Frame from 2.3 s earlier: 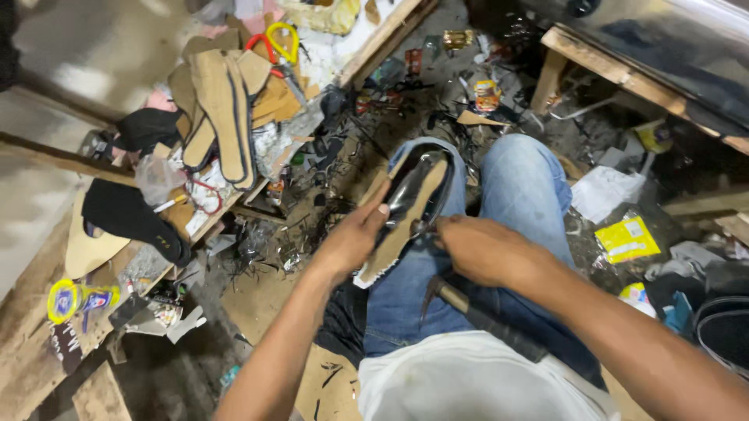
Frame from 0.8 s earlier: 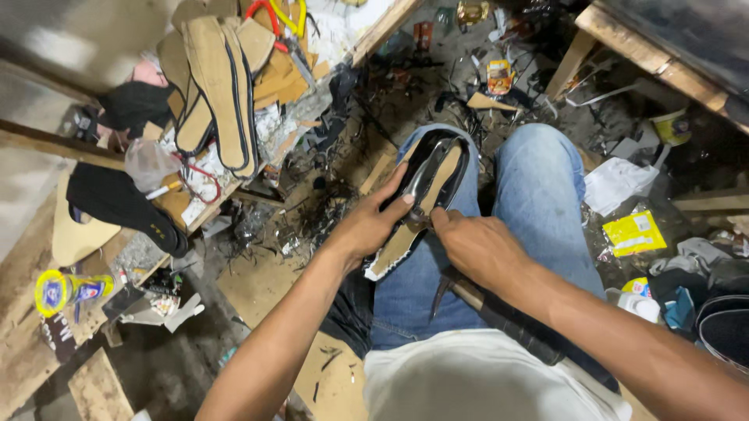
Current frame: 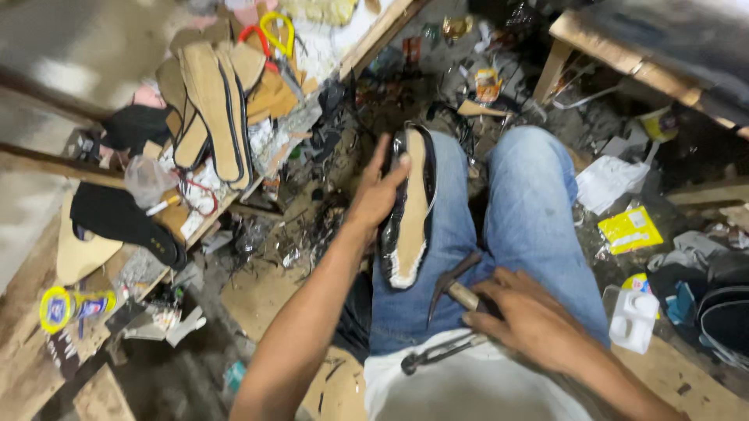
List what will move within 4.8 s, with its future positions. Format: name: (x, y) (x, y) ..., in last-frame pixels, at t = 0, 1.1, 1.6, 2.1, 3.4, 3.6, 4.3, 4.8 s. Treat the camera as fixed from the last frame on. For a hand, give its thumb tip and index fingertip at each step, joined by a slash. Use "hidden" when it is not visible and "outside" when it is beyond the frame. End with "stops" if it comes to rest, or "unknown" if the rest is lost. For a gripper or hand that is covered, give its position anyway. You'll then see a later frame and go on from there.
black shoe on a last with tan insole: (410, 208) (413, 218) (412, 216) (418, 217) (425, 205) (430, 208) (441, 193) (426, 189)
cobbler's hammer with black-wrapped handle: (470, 299) (510, 214) (464, 260) (506, 245) (512, 265) stops
metal pincers: (439, 352) (439, 352) (439, 352) (439, 352) (420, 372) (406, 379) (443, 218) (444, 204)
left hand: (414, 160)/(391, 130) (360, 147)/(387, 132) (365, 146)/(386, 129) (370, 143)/(392, 127) (394, 238)/(363, 213) (397, 257)/(378, 220) (409, 225)/(398, 190) (397, 214)/(386, 183)
right hand: (475, 317)/(477, 288) (456, 230)/(440, 199) (455, 270)/(443, 239) (462, 260)/(458, 240) (437, 381)/(444, 362) (423, 391)/(428, 367) (481, 235)/(469, 192) (479, 221)/(469, 199)

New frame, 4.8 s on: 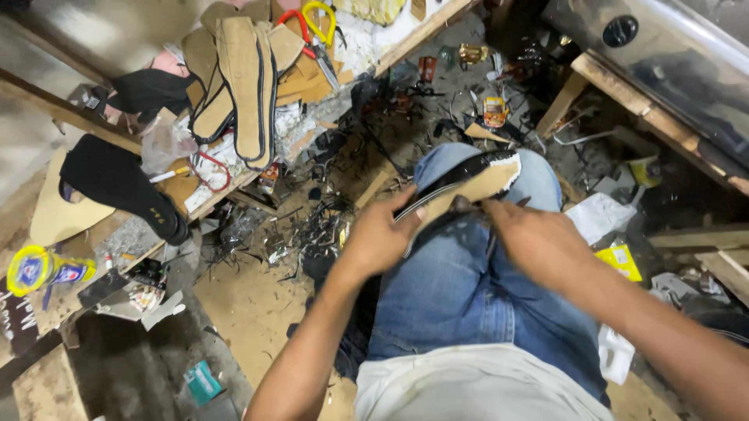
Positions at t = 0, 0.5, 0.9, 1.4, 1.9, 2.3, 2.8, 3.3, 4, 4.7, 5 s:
black shoe on a last with tan insole: (456, 189) (463, 189) (457, 201) (457, 167) (468, 176) (471, 173) (459, 181) (469, 178) (447, 189) (431, 186) (428, 183)
cobbler's hammer with black-wrapped handle: (496, 232) (496, 232) (496, 232) (496, 232) (496, 232) (496, 232) (496, 232) (496, 232) (532, 196) (498, 240) (494, 259)
metal pincers: (470, 207) (464, 213) (425, 70) (473, 203) (472, 205) (482, 225) (477, 180) (440, 345) stops
left hand: (426, 210)/(416, 180) (432, 218)/(422, 183) (432, 231)/(427, 188) (427, 204)/(421, 160) (444, 184)/(432, 162) (458, 192)/(443, 145) (453, 166)/(445, 143) (469, 160)/(461, 138) (405, 140)/(433, 130) (387, 141)/(428, 137) (385, 136)/(421, 138)
right hand: (501, 229)/(492, 207) (483, 235)/(483, 220) (451, 111)/(442, 71) (489, 217)/(477, 198) (496, 217)/(476, 195) (517, 244)/(507, 226) (482, 191)/(489, 189) (474, 299)/(477, 275) (496, 211)/(508, 207) (476, 261)/(475, 236) (475, 279)/(465, 249)

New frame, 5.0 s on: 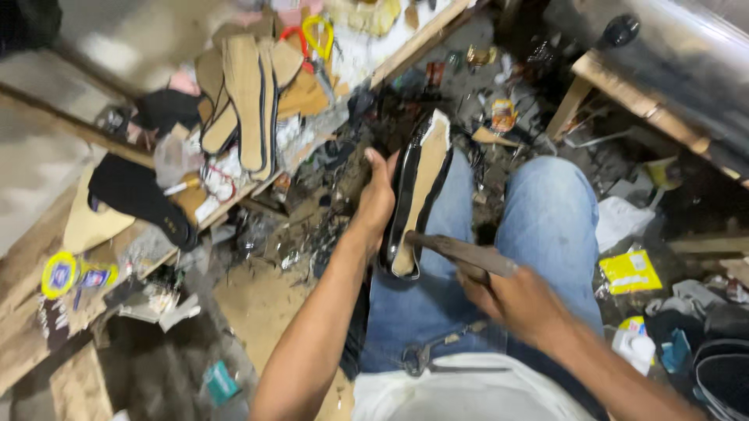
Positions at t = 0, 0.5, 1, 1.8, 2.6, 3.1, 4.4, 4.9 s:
black shoe on a last with tan insole: (420, 193) (410, 199) (405, 184) (347, 191) (368, 231) (430, 244) (430, 226) (456, 257)
cobbler's hammer with black-wrapped handle: (474, 269) (463, 204) (481, 188) (533, 188) (428, 258) (449, 331) stops
left hand: (375, 149)/(415, 149) (365, 154)/(400, 144) (365, 151)/(355, 140) (375, 198)/(362, 188) (389, 252)/(383, 233) (367, 231)/(422, 222) (373, 199)/(403, 176) (449, 194)/(409, 141)
right hand: (466, 288)/(457, 258) (448, 224)/(460, 202) (478, 210)/(475, 207) (511, 209)/(503, 206) (423, 286)/(428, 277) (440, 302)/(473, 228) (466, 254)/(479, 206) (502, 256)/(439, 267)

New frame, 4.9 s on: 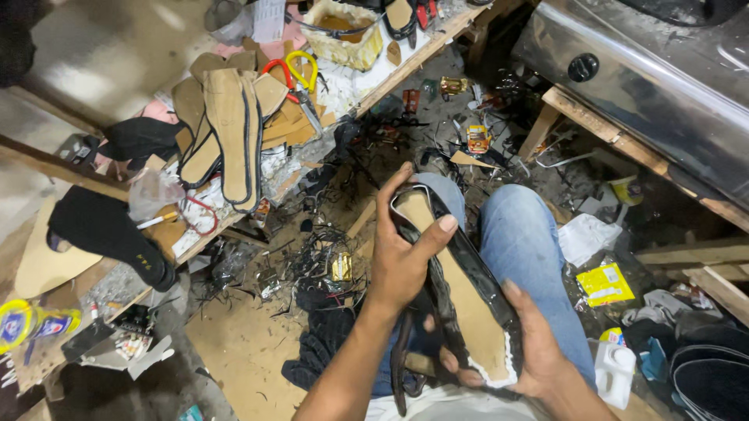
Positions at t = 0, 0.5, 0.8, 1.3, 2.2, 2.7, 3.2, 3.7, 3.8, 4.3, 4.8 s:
black shoe on a last with tan insole: (461, 284) outside outside outside (476, 230) (457, 221) (464, 221) (458, 223) stops
left hand: (451, 221)/(407, 169) (312, 269)/(320, 262) (283, 316)/(296, 313) (287, 311)/(294, 309) (456, 240)/(424, 182) (462, 235)/(430, 194) (424, 215)/(434, 189) (430, 215)/(432, 194) (432, 212)/(431, 192) (437, 216)/(433, 192) (442, 222)/(429, 194)
right hand: (507, 280)/(444, 295) outside (719, 23)/outside (715, 19)/outside (490, 250)/(490, 211) (448, 246)/(453, 190) (445, 247)/(441, 212) (445, 246)/(453, 188) (445, 246)/(446, 198) (445, 246)/(445, 207) (446, 244)/(462, 187)

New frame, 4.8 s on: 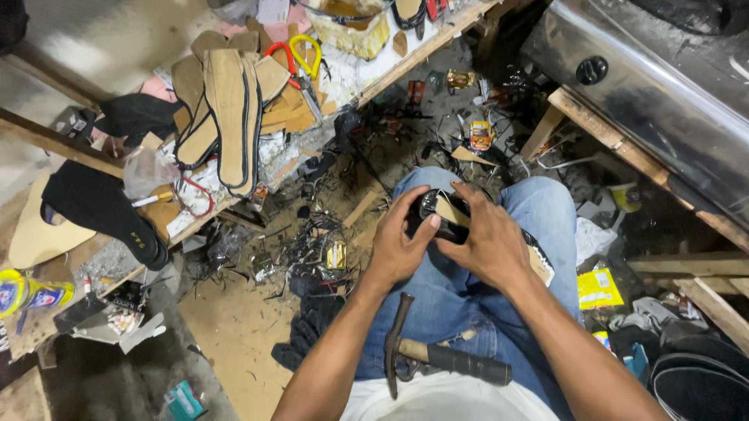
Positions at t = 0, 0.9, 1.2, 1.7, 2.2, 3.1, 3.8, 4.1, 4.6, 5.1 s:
black shoe on a last with tan insole: (452, 219) (424, 289) (421, 319) (411, 316) (412, 320) (438, 288) (477, 232) (497, 238) (500, 234) (491, 228)
cobbler's hammer with black-wrapped handle: (435, 354) (435, 354) (435, 354) (435, 354) (435, 354) (435, 354) (415, 348) (485, 293) (563, 239) (480, 236)
left hand: (437, 218)/(426, 190) (402, 137)/(434, 173) (418, 188)/(435, 211) (406, 192)/(428, 214) (403, 195)/(423, 213) (369, 174)/(391, 187) (446, 221)/(438, 195) (461, 240)/(455, 209) (461, 252)/(450, 206) (451, 254)/(441, 199)
right hand: (439, 241)/(458, 185) (465, 210)/(456, 195) (454, 235)/(444, 224) (444, 255)/(435, 235) (442, 263)/(430, 238) (428, 246)/(437, 201) (413, 368)/(414, 337) (478, 304)/(472, 291) (548, 238)/(542, 237) (474, 238)/(488, 230)

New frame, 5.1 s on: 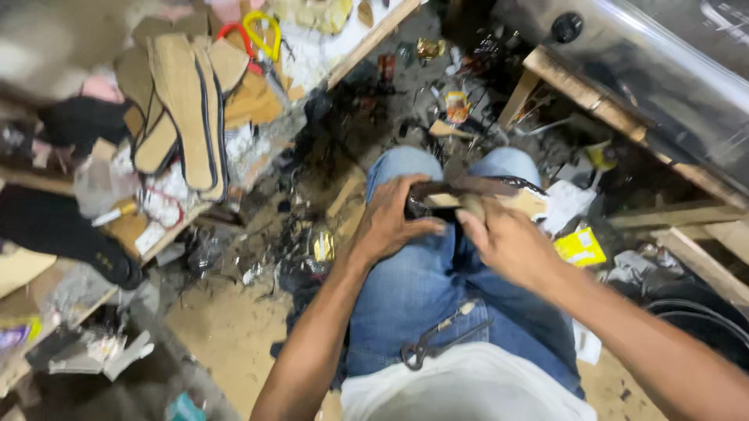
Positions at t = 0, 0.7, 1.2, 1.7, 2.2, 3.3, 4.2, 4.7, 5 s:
black shoe on a last with tan insole: (482, 201) (488, 196) (492, 205) (498, 202) (436, 149) (485, 218) (478, 219) (474, 221) (473, 224)
cobbler's hammer with black-wrapped handle: (476, 213) (509, 212) (538, 257) (567, 217) (436, 357) (431, 337) stops
metal pincers: (433, 344) (433, 344) (433, 344) (433, 344) (433, 344) (549, 276) (663, 153) (651, 115) (515, 314)
left hand: (444, 233)/(428, 177) (449, 227)/(433, 175) (459, 230)/(457, 175) (480, 207)/(488, 170) (417, 142)/(463, 161) (430, 240)/(424, 200) (439, 239)/(426, 202) (443, 247)/(426, 203) (437, 259)/(426, 202)
right hand: (468, 215)/(480, 205) (499, 227)/(506, 228) (539, 256)/(522, 278) (557, 202)/(536, 235) (442, 352)/(443, 348) (532, 297)/(532, 280) (636, 139)/(625, 162) (657, 106)/(653, 136) (523, 322)/(514, 289)

